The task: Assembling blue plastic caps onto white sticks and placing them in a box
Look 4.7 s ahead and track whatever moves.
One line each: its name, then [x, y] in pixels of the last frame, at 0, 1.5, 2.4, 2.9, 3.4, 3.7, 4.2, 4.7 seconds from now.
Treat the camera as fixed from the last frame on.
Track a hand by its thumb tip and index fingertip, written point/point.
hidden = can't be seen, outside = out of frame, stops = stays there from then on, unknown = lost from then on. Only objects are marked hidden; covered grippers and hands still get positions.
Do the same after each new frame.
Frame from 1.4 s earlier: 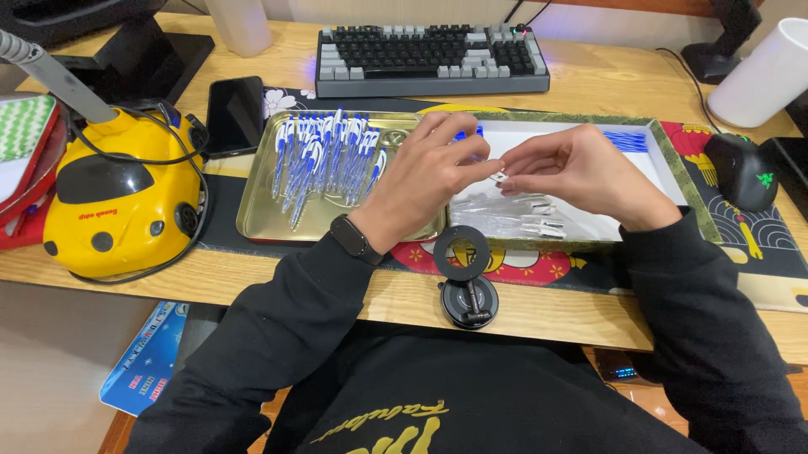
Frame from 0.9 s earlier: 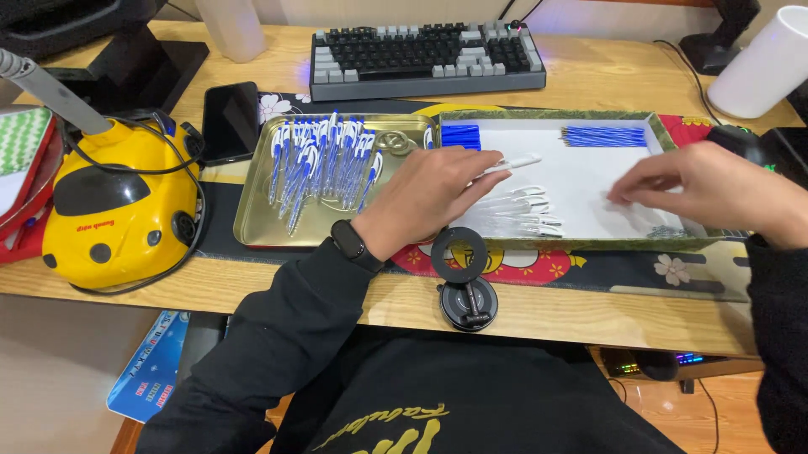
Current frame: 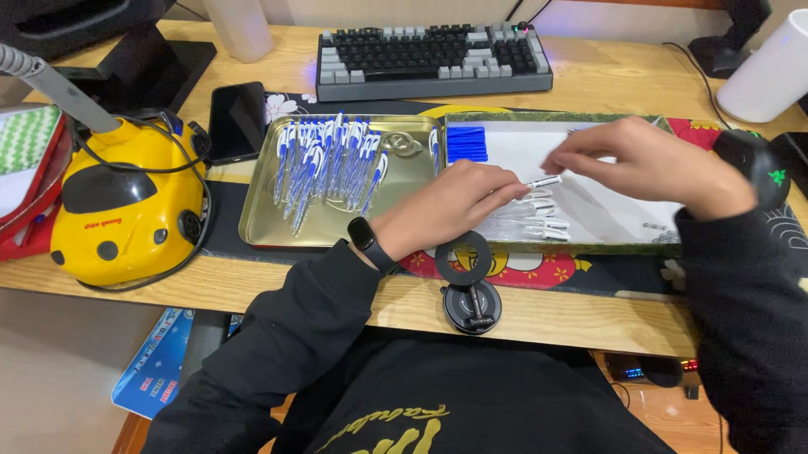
left hand: [526, 192]/[500, 209] [546, 222]/[571, 214] [522, 195]/[474, 219] [508, 191]/[472, 213] [496, 185]/[472, 206] [492, 187]/[461, 215] [494, 186]/[461, 214] [482, 163]/[467, 191]
right hand: [559, 162]/[547, 173] [557, 135]/[529, 189] [534, 190]/[522, 194] [526, 193]/[517, 195] [505, 161]/[481, 163] [515, 151]/[502, 145] [525, 155]/[505, 145] [533, 169]/[503, 163]

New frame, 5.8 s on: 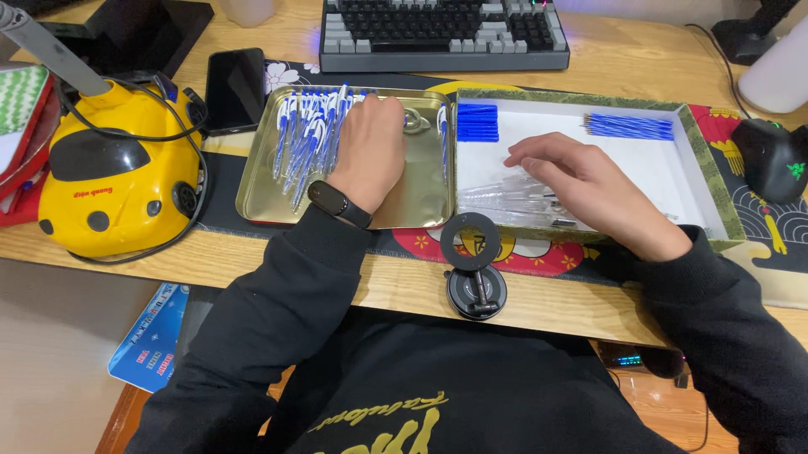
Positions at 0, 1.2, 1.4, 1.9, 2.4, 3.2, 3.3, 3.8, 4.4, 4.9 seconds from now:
clear pen with white and blue clip: hidden [494, 171] [506, 159] [508, 125] [516, 131] [514, 138] [512, 140] [525, 136] [526, 147] hidden
blue plastic pen cap: hidden hidden hidden hidden hidden hidden hidden hidden [559, 142] [596, 101]
left hand: [384, 134]/[385, 140] [530, 185]/[568, 102] [536, 177]/[558, 89] [512, 133]/[501, 142] [515, 141]/[508, 154] [501, 152]/[514, 154] [498, 151]/[514, 149] [498, 148]/[531, 123] [528, 158]/[550, 130] [505, 145]/[547, 118]
right hand: [528, 161]/[506, 162] [514, 170]/[507, 163] [524, 161]/[520, 152] [555, 139]/[535, 120] [536, 168]/[530, 191] [514, 181]/[518, 198] [511, 181]/[515, 198] [580, 116]/[566, 162] [562, 115]/[569, 176] [621, 85]/[615, 110]

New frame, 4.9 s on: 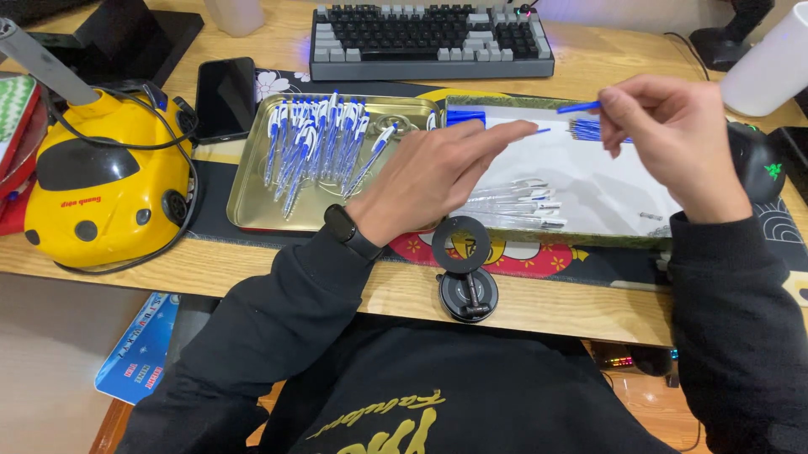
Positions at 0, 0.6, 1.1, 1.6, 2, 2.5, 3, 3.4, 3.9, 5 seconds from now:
thin blue ink refill: [540, 131] [544, 132] [542, 127] [543, 129] [542, 129] [533, 126] [533, 146] [614, 104] [591, 144] hidden
left hand: [491, 151]/[530, 125] [495, 155]/[529, 144] [489, 146]/[538, 120] [491, 149]/[542, 120] [489, 154]/[538, 124] [477, 150]/[526, 115] [481, 162]/[526, 141] [485, 155]/[516, 135] stops
right hand: [601, 92]/[597, 116] [500, 153]/[490, 156] [471, 170]/[487, 166] [469, 170]/[478, 161] [474, 168]/[477, 153] [518, 157]/[506, 136] [536, 145]/[536, 158] [668, 88]/[664, 100] [622, 155]/[611, 142] [619, 137]/[620, 152]

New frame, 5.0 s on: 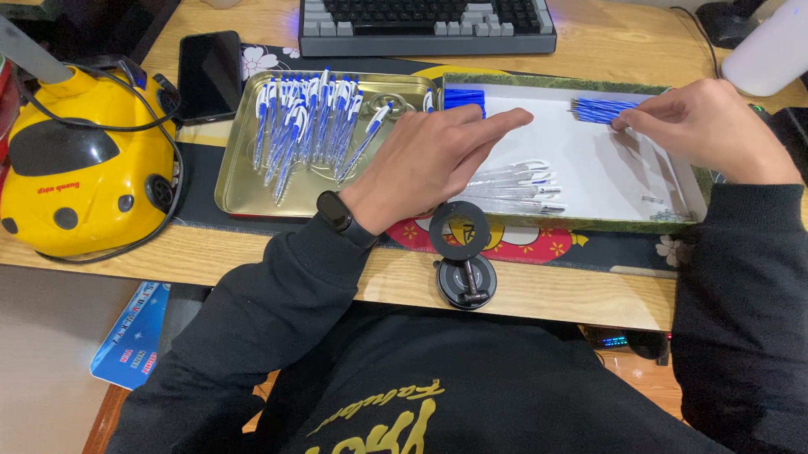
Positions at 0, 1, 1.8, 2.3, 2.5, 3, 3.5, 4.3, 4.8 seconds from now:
clear pen with white and blue clip: hidden [491, 135] [506, 151] [511, 154] [524, 140] [535, 144] [536, 146] [525, 151] [520, 168]
left hand: [494, 139]/[523, 114] [505, 144]/[503, 127] [500, 122]/[510, 138] [497, 138]/[520, 146] [521, 151]/[528, 131] [524, 157]/[543, 136] [526, 159]/[540, 140] [509, 145]/[519, 150] [509, 154]/[460, 177]
right hand: [625, 118]/[625, 134] [616, 107]/[611, 127] [520, 175]/[508, 154] [532, 177]/[519, 173] [573, 148]/[572, 149] [662, 202]/[645, 202] [659, 200]/[651, 198] [553, 154]/[545, 149] [546, 180]/[523, 167]

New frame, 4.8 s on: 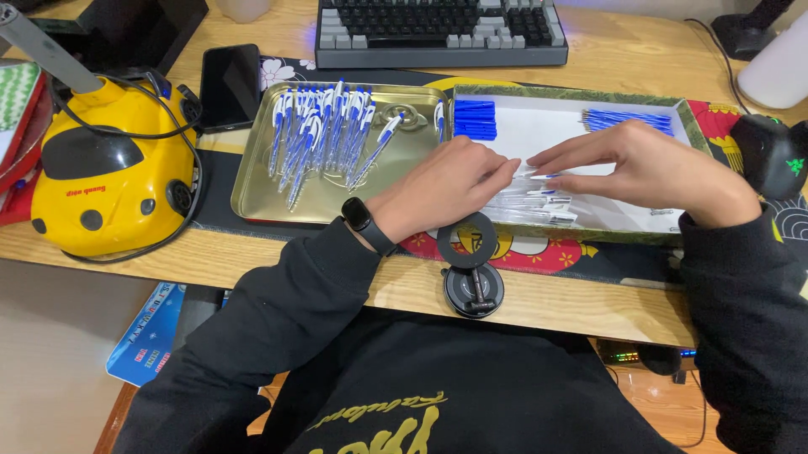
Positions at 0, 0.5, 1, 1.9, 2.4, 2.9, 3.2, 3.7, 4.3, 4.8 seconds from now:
clear pen with white and blue clip: [530, 178] [525, 182] [524, 182] [508, 185] [508, 185] hidden hidden hidden hidden hidden
clear pen with white and blue clip: [375, 151] [375, 151] [375, 151] [414, 127] [437, 112] [507, 136] [506, 124] [504, 118] [502, 131] [509, 126]
left hand: [519, 165]/[470, 187] [518, 160]/[466, 189] [518, 164]/[465, 189] [410, 136]/[395, 144] [447, 116]/[455, 95] [506, 149]/[520, 124] [500, 136]/[516, 124] [494, 132]/[512, 123] [487, 148]/[510, 137] [494, 143]/[517, 116]
right hand: [556, 190]/[533, 177] [551, 190]/[528, 181] [549, 185]/[521, 174] [543, 186]/[522, 179] [546, 162]/[531, 160] [520, 156]/[516, 166] [516, 159]/[514, 180] [510, 155]/[519, 186] [501, 168]/[516, 195] [583, 128]/[574, 124]

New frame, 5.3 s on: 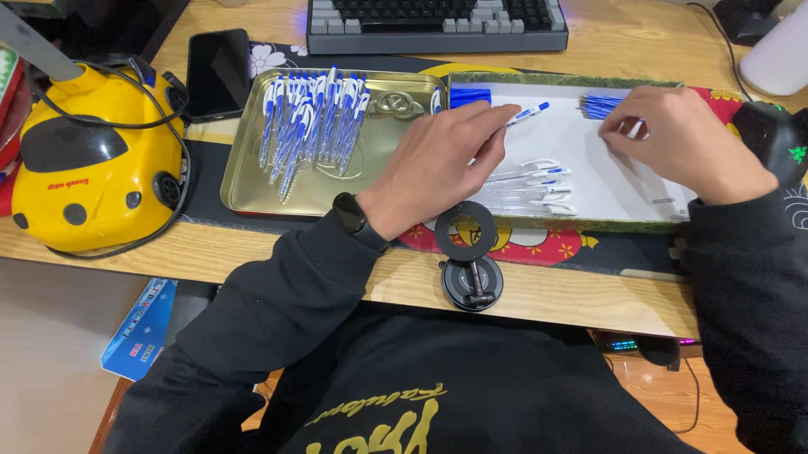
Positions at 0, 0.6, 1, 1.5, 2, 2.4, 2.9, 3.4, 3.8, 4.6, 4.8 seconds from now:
clear pen with white and blue clip: [510, 121] [515, 123] [523, 141] [524, 138] [510, 129] hidden hidden hidden hidden hidden hidden
blue plastic pen cap: hidden hidden hidden [561, 136] [542, 122] [564, 104] [527, 136] hidden hidden hidden hidden
left hand: [494, 135]/[517, 111] [500, 138]/[520, 114] [508, 150]/[530, 134] [506, 144]/[526, 133] [509, 155]/[545, 102] [498, 134]/[524, 107] [498, 120]/[528, 91] [485, 119]/[521, 84] [491, 117]/[525, 82] stops
right hand: [611, 137]/[607, 138] [676, 206]/[670, 202] [566, 146]/[555, 126] [568, 145]/[558, 140] [548, 128]/[548, 126] [581, 106]/[586, 99] [549, 141]/[545, 135] [491, 146]/[512, 144] [487, 142]/[505, 136] [482, 139]/[489, 134] [488, 136]/[492, 133]

